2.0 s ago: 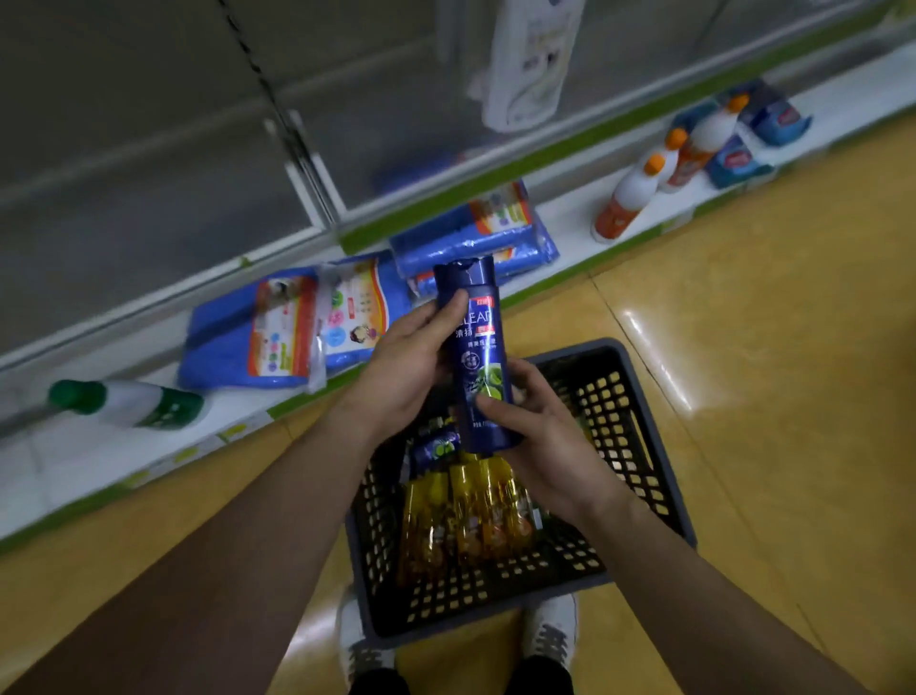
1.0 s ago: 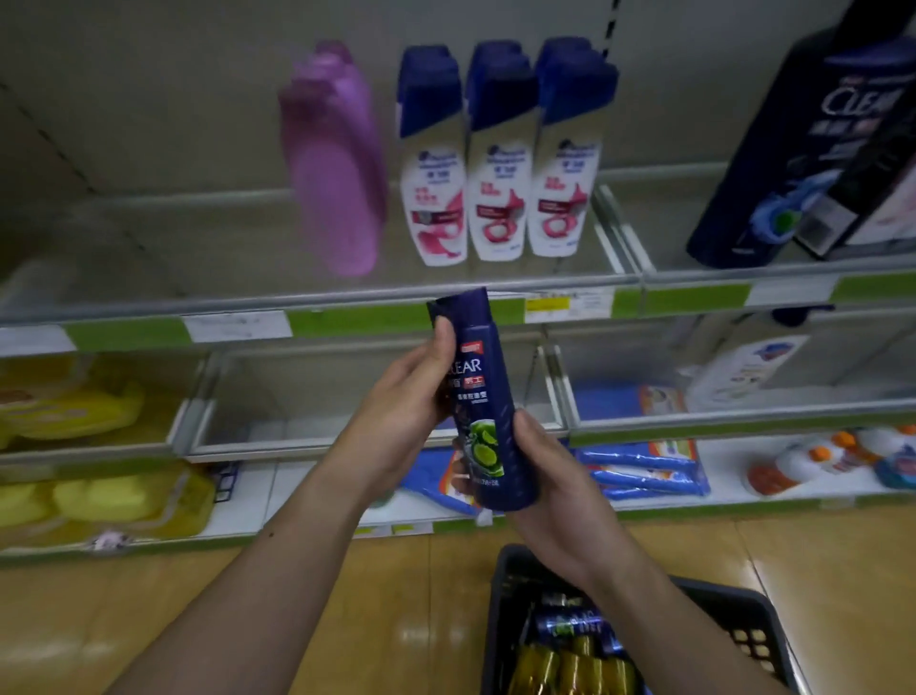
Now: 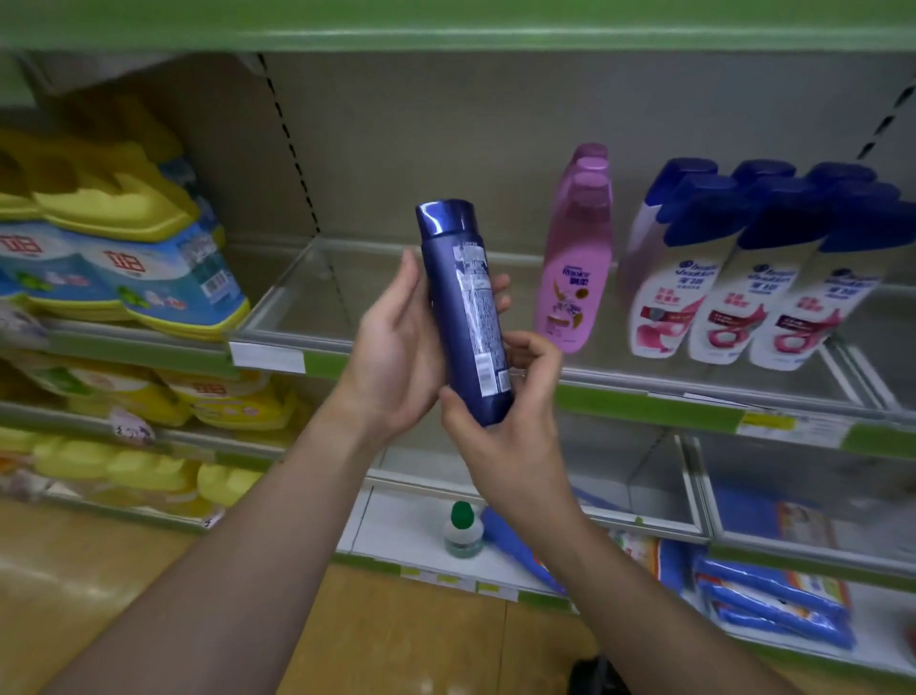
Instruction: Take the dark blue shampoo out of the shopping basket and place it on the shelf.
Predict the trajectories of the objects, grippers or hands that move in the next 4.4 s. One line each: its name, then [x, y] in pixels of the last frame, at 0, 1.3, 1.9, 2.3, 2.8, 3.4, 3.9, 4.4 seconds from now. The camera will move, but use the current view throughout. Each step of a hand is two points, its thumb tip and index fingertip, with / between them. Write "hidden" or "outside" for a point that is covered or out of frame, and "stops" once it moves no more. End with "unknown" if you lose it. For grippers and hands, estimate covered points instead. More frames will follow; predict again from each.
dark blue Clear shampoo bottle with lime label: [467, 312] [475, 207] [469, 213] stops
left hand: [421, 259]/[489, 270] [497, 238]/[459, 205] [496, 341]/[500, 362] [654, 605]/[663, 630] outside outside outside outside
right hand: [442, 394]/[499, 342] [449, 271]/[461, 246] [533, 364]/[521, 393] [710, 628]/[706, 664] outside outside outside outside

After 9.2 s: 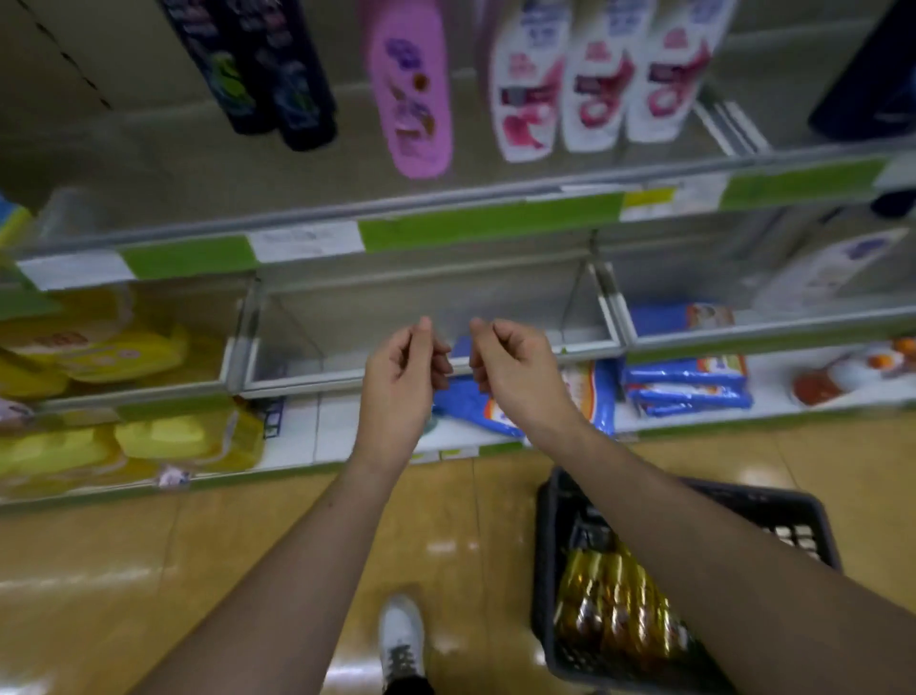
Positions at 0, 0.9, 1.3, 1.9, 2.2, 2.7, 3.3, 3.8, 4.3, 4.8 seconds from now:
dark blue Clear shampoo bottle with blue label: hidden [697, 528] [680, 532] [694, 527] [711, 524] [748, 423] [680, 321] [354, 172] [157, 50] [183, 60]
left hand: [425, 323]/[446, 357] [662, 532]/[658, 534] [656, 548]/[649, 528] [666, 526]/[657, 517] [693, 494]/[696, 505] [741, 403]/[740, 393] [703, 280]/[673, 275] [382, 175]/[348, 129] [167, 71]/[140, 39] [196, 103]/[167, 56]
right hand: [475, 323]/[478, 364] [681, 538]/[684, 535] [666, 531]/[683, 540] [670, 527]/[681, 534] [695, 532]/[703, 519] [737, 442]/[746, 410] [667, 353]/[683, 305] [350, 226]/[344, 139] [200, 129]/[212, 99] [200, 115]/[215, 95]

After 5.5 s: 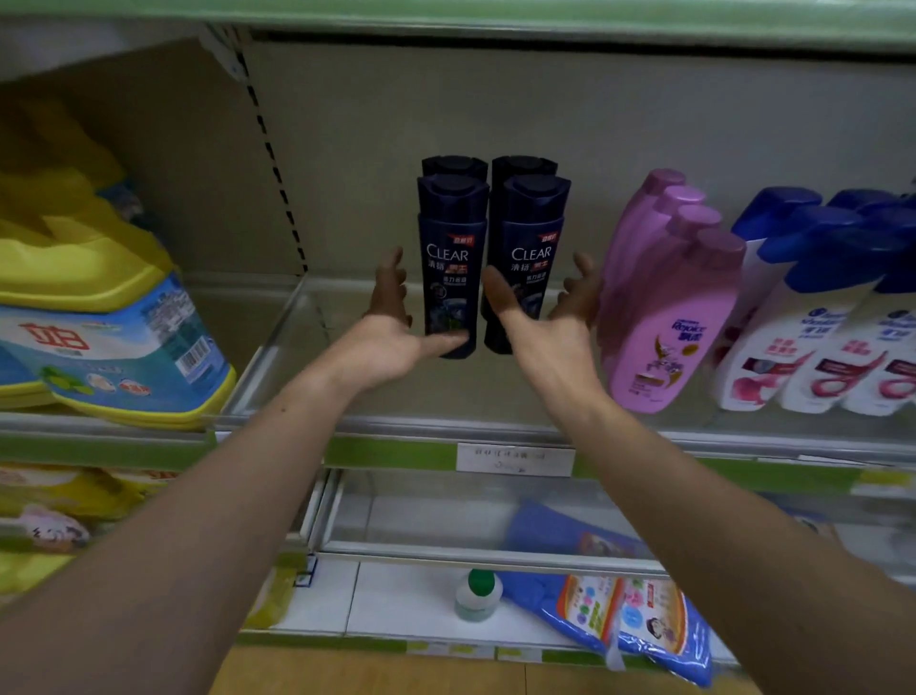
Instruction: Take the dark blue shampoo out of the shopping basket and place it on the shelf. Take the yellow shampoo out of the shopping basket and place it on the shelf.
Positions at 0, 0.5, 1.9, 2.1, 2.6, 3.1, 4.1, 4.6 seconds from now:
dark blue Clear shampoo bottle with lime label: [524, 166] [524, 166] [548, 206] [554, 206] [615, 223] hidden hidden hidden
dark blue Clear shampoo bottle with lime label: [452, 166] [452, 166] [473, 201] [478, 203] [540, 225] hidden hidden hidden
dark blue Clear shampoo bottle: [527, 261] [524, 261] [532, 306] [529, 306] [489, 324] [489, 324] hidden hidden
dark blue Clear shampoo bottle with blue label: [452, 267] [460, 262] [459, 308] [462, 312] [478, 313] stops
left hand: [468, 337]/[404, 248] [496, 301]/[454, 244] [510, 376]/[461, 308] [514, 383]/[433, 290] [636, 554]/[653, 601] outside outside outside
right hand: [480, 275]/[562, 256] [496, 232]/[501, 230] [498, 314]/[515, 294] [509, 320]/[545, 295] [723, 502]/[718, 568] outside outside outside

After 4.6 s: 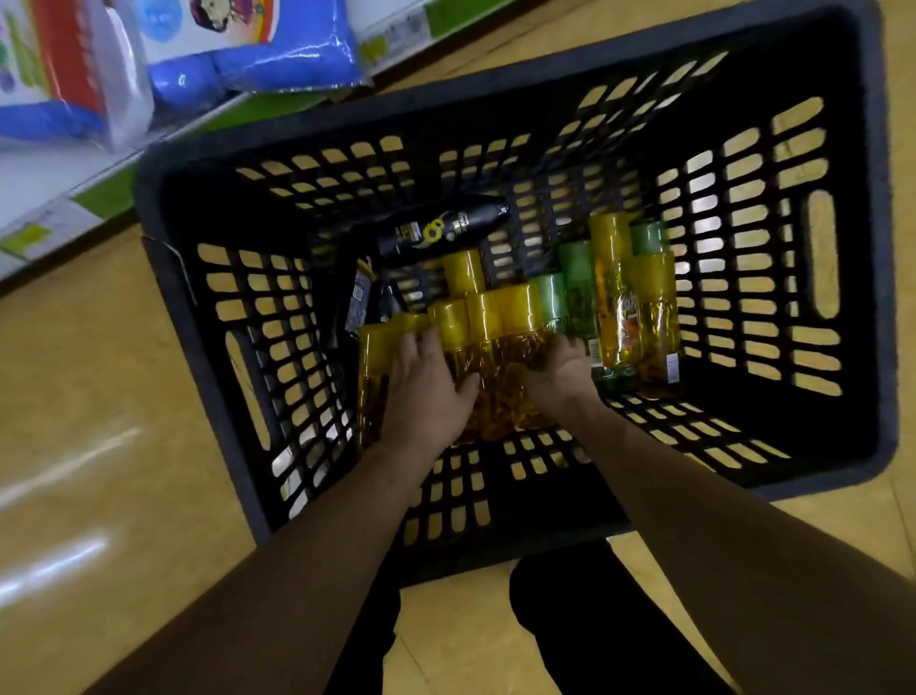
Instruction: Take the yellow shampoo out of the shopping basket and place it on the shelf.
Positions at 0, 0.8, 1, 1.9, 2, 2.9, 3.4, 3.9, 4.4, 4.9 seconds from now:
yellow translucent shampoo bottle: [454, 351] [463, 355] [465, 356] [431, 364] [421, 353] hidden hidden hidden hidden hidden
yellow translucent shampoo bottle: [488, 358] [491, 359] [498, 357] [485, 339] [480, 321] hidden hidden hidden hidden hidden
yellow translucent shampoo bottle: [522, 348] [525, 356] [530, 353] [537, 319] [543, 303] hidden hidden hidden hidden hidden
left hand: [478, 371]/[434, 318] [501, 371]/[446, 332] [506, 369]/[456, 334] [485, 352]/[463, 319] [477, 337]/[461, 299] unknown
right hand: [508, 363]/[549, 335] [513, 360]/[517, 349] [516, 355]/[519, 341] [532, 316]/[546, 293] [528, 291]/[543, 270] unknown

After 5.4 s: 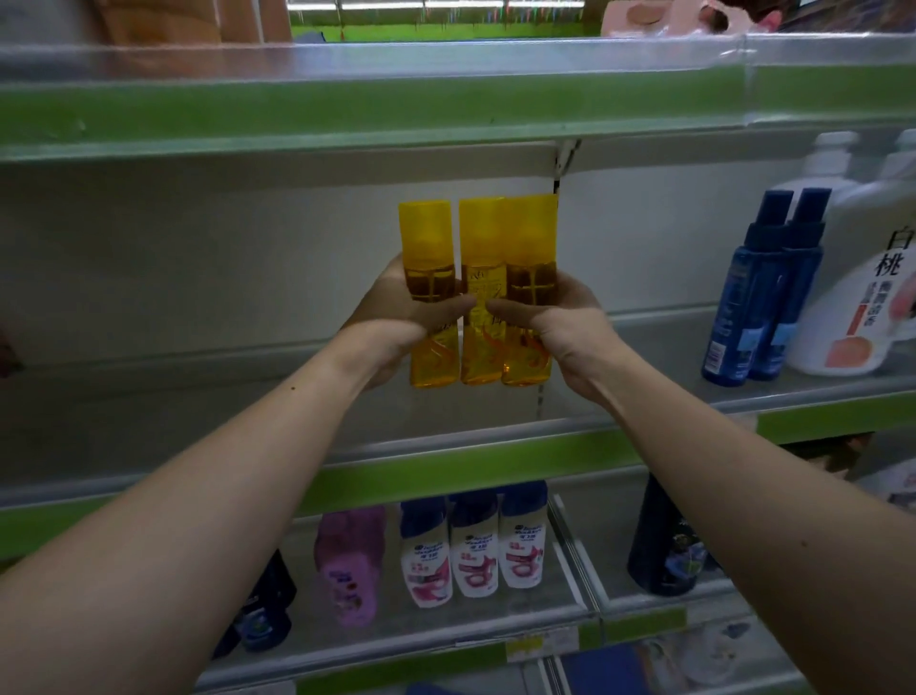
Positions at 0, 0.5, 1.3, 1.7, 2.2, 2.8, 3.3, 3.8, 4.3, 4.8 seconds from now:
yellow translucent shampoo bottle: [530, 289] [532, 291] [546, 295] [516, 298] [515, 299] [512, 299] [501, 311] [510, 305] [508, 304] [537, 320]
left hand: [477, 304]/[454, 263] [478, 331]/[469, 292] [480, 331]/[470, 296] [482, 330]/[471, 299] [468, 368]/[465, 323] [450, 362]/[418, 308] [533, 355]/[492, 326] [498, 377]/[484, 349] [484, 368]/[470, 353] [587, 514]/[596, 557]
right hand: [487, 308]/[497, 278] [490, 307]/[530, 278] [529, 332]/[528, 296] [504, 338]/[513, 301] [508, 365]/[525, 305] [502, 362]/[522, 320] [510, 390]/[525, 346] [501, 370]/[525, 330] [508, 369]/[537, 329] [662, 460]/[663, 523]

